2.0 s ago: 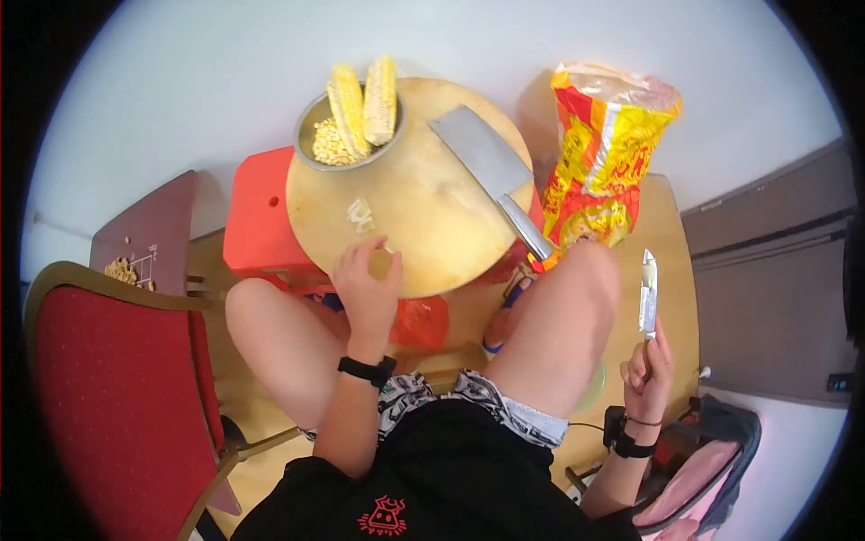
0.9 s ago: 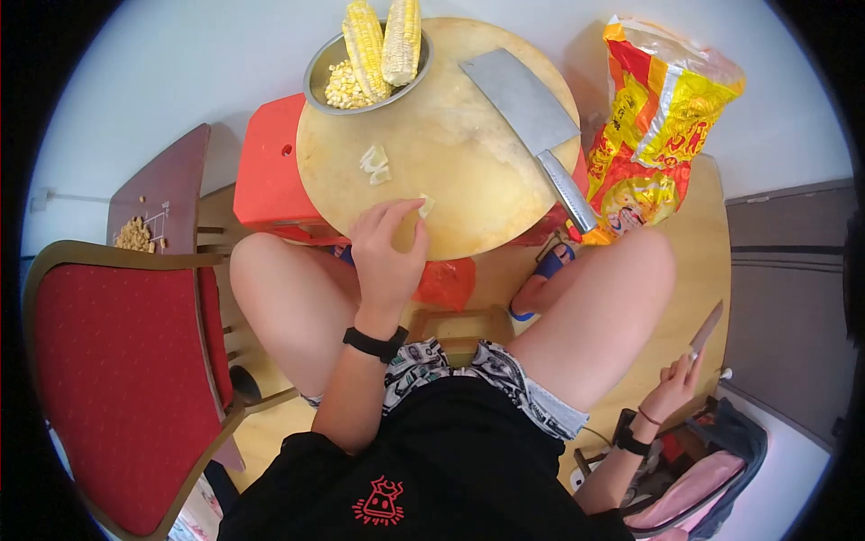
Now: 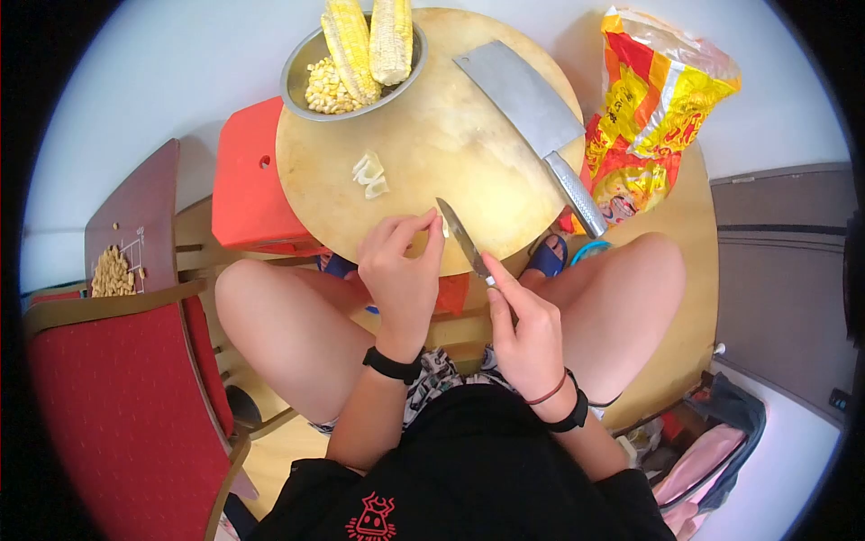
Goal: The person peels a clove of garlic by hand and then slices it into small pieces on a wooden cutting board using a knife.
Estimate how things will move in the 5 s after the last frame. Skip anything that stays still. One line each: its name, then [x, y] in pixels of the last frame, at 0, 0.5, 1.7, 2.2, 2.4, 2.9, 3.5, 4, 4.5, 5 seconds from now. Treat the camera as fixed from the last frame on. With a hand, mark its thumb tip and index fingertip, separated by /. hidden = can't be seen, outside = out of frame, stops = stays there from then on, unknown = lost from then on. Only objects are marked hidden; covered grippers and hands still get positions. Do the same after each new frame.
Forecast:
small paring knife: [476, 260] [473, 264] [456, 244] [460, 235] [474, 239] [448, 249] [437, 254] [450, 236] [457, 251] [454, 244]
peeled garlic clove piece: [442, 226] [447, 228] [445, 232] [440, 232] [440, 232] [424, 238] [423, 244] [437, 239] stops
left hand: [436, 224]/[432, 217] [433, 223]/[428, 217] [434, 226]/[424, 220] [412, 239]/[406, 225] [416, 244]/[425, 214] [418, 249]/[407, 241] [419, 252]/[411, 250] [426, 255]/[417, 250] [437, 246]/[429, 240] [439, 246]/[428, 241]
right hand: [493, 294]/[488, 254] [489, 302]/[485, 260] [471, 316]/[475, 250] [477, 287]/[475, 231] [486, 284]/[486, 234] [470, 287]/[461, 241] [470, 303]/[449, 254] [473, 276]/[462, 228] [487, 305]/[472, 252] [485, 295]/[470, 244]

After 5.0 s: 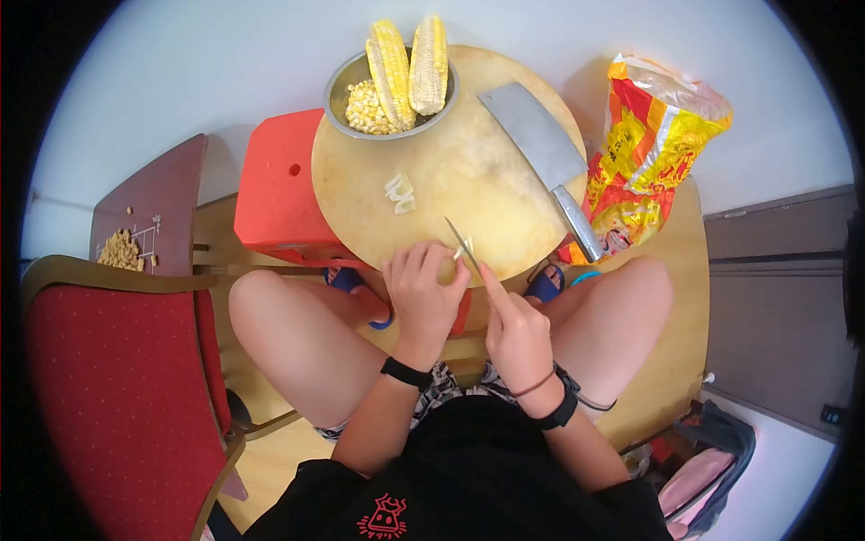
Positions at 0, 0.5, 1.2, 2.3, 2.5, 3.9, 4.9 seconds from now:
small paring knife: [472, 260] [507, 265] [498, 283] [491, 277] [489, 278] [594, 397] [652, 313]
peeled garlic clove piece: [458, 252] [436, 237] [431, 238] [431, 238] [431, 238] [437, 237] [441, 238]
left hand: [457, 261]/[449, 256] [434, 251]/[430, 241] [446, 261]/[446, 247] [467, 264]/[464, 253] [466, 262]/[463, 252] [427, 246]/[427, 236] [432, 249]/[431, 236]
right hand: [495, 307]/[486, 260] [517, 293]/[514, 258] [509, 308]/[504, 277] [503, 303]/[501, 270] [501, 305]/[499, 273] [586, 401]/[596, 392] [643, 345]/[659, 315]

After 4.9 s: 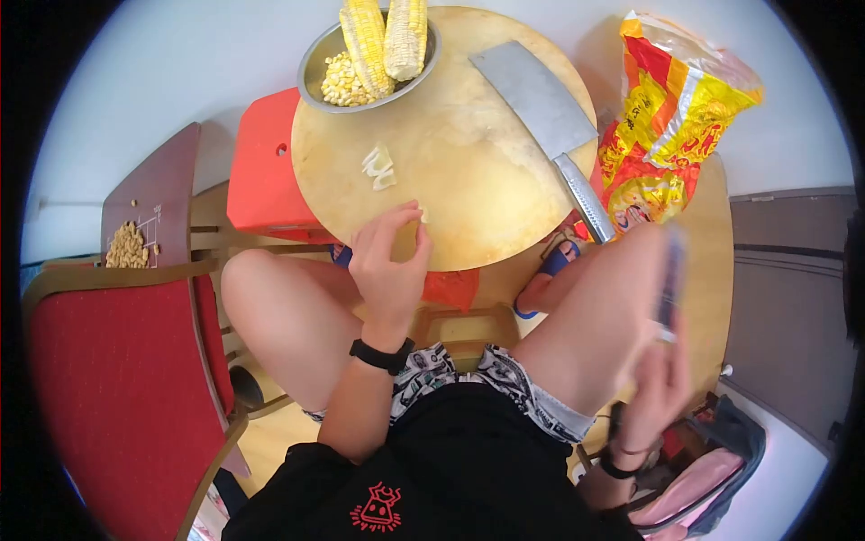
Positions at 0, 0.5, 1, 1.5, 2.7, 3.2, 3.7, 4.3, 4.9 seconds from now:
small paring knife: [668, 308] [453, 230] [447, 234] [444, 237] [453, 227] [451, 228] stops
right hand: [654, 345]/[676, 311] [466, 270]/[465, 219] [467, 277]/[462, 228] [468, 276]/[462, 233] [467, 273]/[466, 224] [467, 276]/[467, 228] [467, 279]/[466, 228] [469, 279]/[469, 227] [466, 279]/[460, 231]

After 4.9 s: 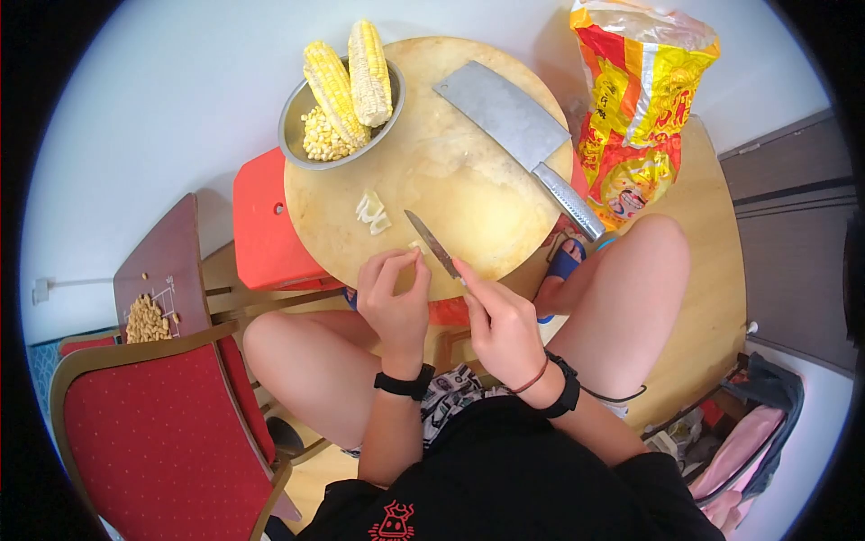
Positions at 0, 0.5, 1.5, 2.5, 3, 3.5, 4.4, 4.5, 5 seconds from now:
small paring knife: [446, 262] [444, 263] [443, 263] [457, 262] [446, 265] [442, 265] [450, 270] [453, 271] [496, 271]
right hand: [470, 301]/[456, 259] [470, 301]/[457, 258] [468, 304]/[454, 259] [481, 311]/[465, 259] [468, 309]/[456, 261] [468, 314]/[456, 262] [475, 317]/[462, 266] [478, 319]/[467, 269] [512, 308]/[507, 262]

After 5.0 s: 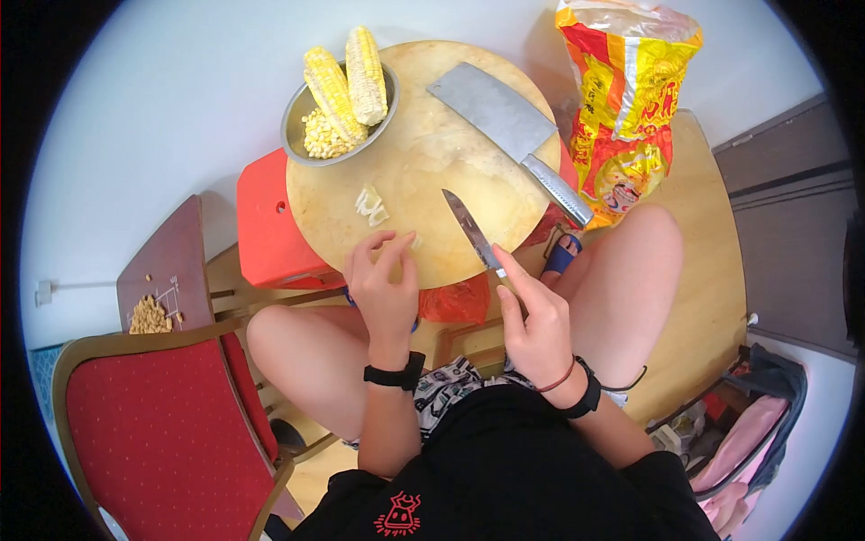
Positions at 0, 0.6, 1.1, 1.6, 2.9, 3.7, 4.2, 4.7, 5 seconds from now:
small paring knife: [488, 254] [479, 257] [485, 257] [472, 263] [451, 246] [445, 249] stops
peeled garlic clove piece: [415, 242] [395, 247] [420, 255] [427, 263] [418, 239] stops
left hand: [402, 256]/[405, 231] [400, 253]/[392, 236] [418, 262]/[411, 251] [424, 266]/[414, 252] [421, 252]/[416, 246] [418, 257]/[414, 253] stops
right hand: [504, 291]/[497, 245] [495, 289]/[487, 248] [497, 287]/[492, 247] [488, 294]/[480, 254] [474, 278]/[459, 241] stops

